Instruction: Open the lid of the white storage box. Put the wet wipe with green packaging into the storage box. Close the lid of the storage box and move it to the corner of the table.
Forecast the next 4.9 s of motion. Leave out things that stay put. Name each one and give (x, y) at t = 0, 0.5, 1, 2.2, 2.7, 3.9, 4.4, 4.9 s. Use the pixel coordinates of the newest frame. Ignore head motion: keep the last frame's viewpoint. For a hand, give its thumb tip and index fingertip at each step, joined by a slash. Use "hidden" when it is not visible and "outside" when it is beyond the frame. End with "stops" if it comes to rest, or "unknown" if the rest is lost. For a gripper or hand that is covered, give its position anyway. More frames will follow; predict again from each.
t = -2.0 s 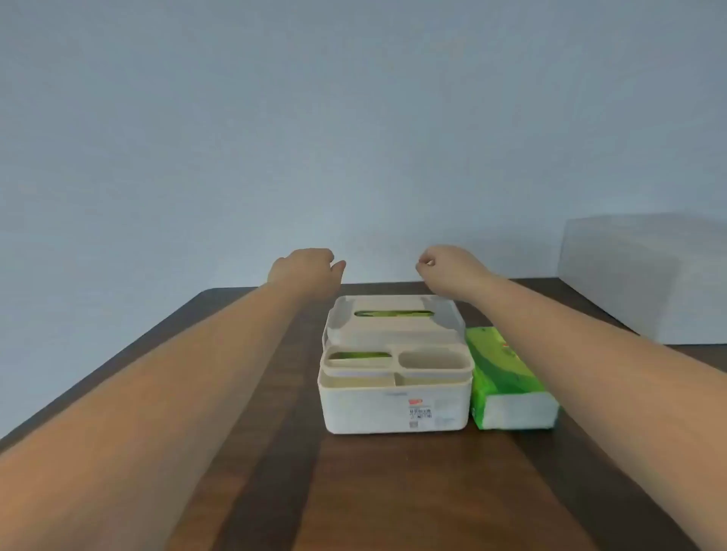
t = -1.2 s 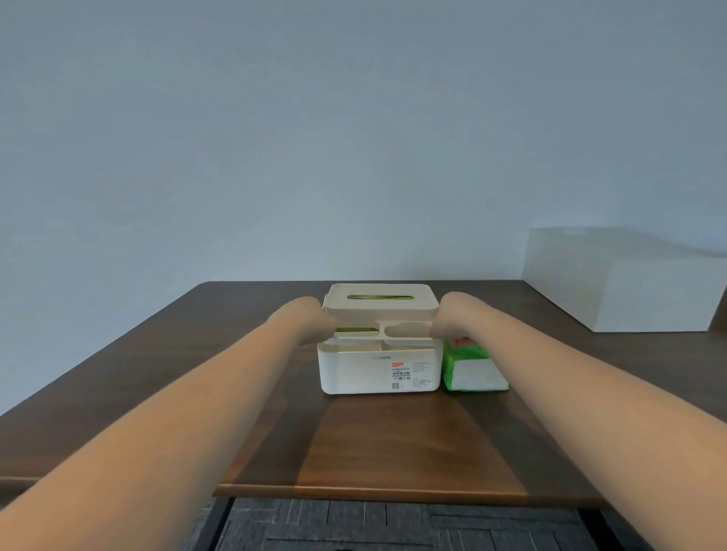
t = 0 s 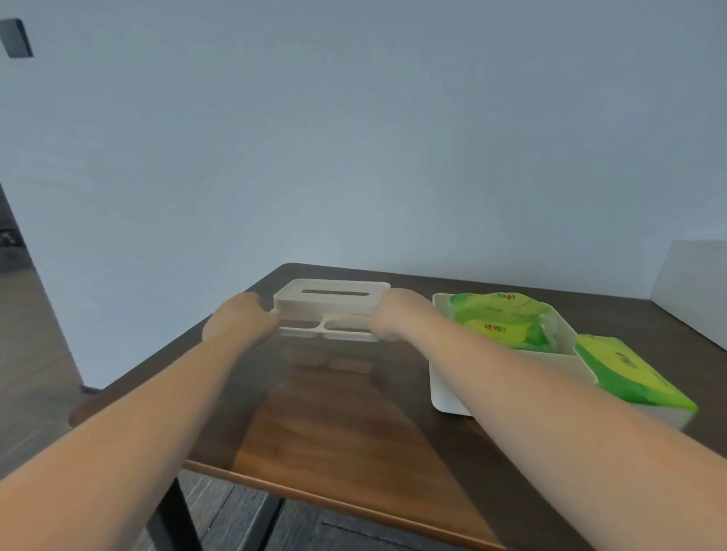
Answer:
white slotted box lid: (331, 306) (336, 334) (363, 337) (363, 337) (363, 337) (363, 337) (363, 337) (345, 336)
flat crumpled green wipe pack: (501, 320) (501, 320) (501, 320) (504, 263) (445, 261) (435, 298) stops
full green wipe pack: (630, 381) (630, 381) (630, 381) (625, 404) (605, 321) (517, 326) (516, 317) (516, 317)
left hand: (264, 312)/(258, 321) (276, 340)/(275, 345) (322, 306)/(321, 307) (458, 259)/(460, 266) (403, 262)/(406, 264) (390, 293)/(394, 282) (336, 307)/(331, 316) (311, 315)/(300, 316)
right hand: (383, 325)/(384, 328) (385, 354)/(388, 361) (428, 296)/(427, 300) (575, 383)/(588, 339) (581, 316)/(603, 272) (473, 318)/(458, 296) (422, 283)/(417, 294) (383, 330)/(386, 333)

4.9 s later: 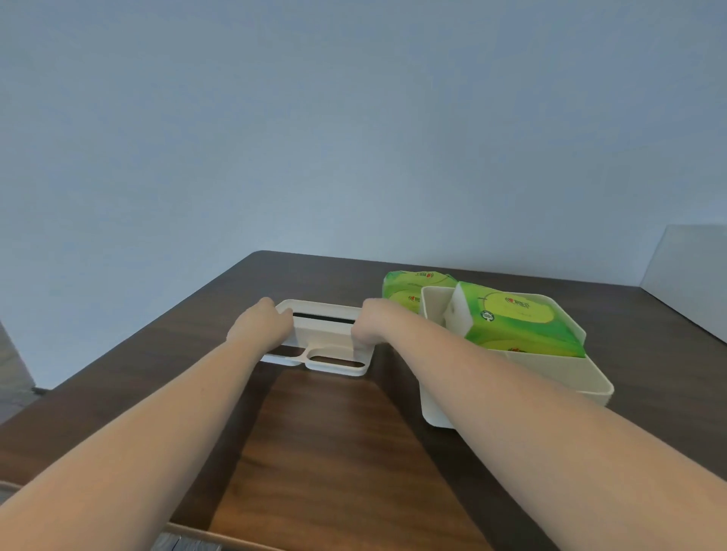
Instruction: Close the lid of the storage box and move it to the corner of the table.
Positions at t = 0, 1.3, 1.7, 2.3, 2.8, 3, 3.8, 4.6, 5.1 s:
white slotted box lid: (320, 334) (510, 321) (504, 327) (505, 329) (530, 333) (534, 337) (532, 336) (646, 291) (648, 260)
white storage box: (517, 366) (517, 366) (517, 366) (517, 366) (515, 393) (516, 396) (514, 393) (624, 339) (638, 300)
full green wipe pack: (513, 322) (513, 322) (513, 322) (513, 322) (513, 322) (513, 322) (525, 319) (639, 279) (641, 252)
left hand: (281, 309)/(269, 310) (415, 295)/(418, 302) (418, 299)/(416, 295) (419, 303)/(439, 301) (448, 322)/(455, 347) (441, 337)/(459, 355) (434, 347)/(442, 378) (552, 297)/(553, 315) (574, 273)/(579, 282)
right hand: (364, 327)/(367, 328) (572, 307)/(587, 305) (563, 308)/(562, 314) (563, 310)/(552, 315) (591, 344)/(574, 364) (604, 360)/(586, 379) (614, 389)/(586, 391) (705, 350)/(700, 338) (702, 292)/(697, 293)

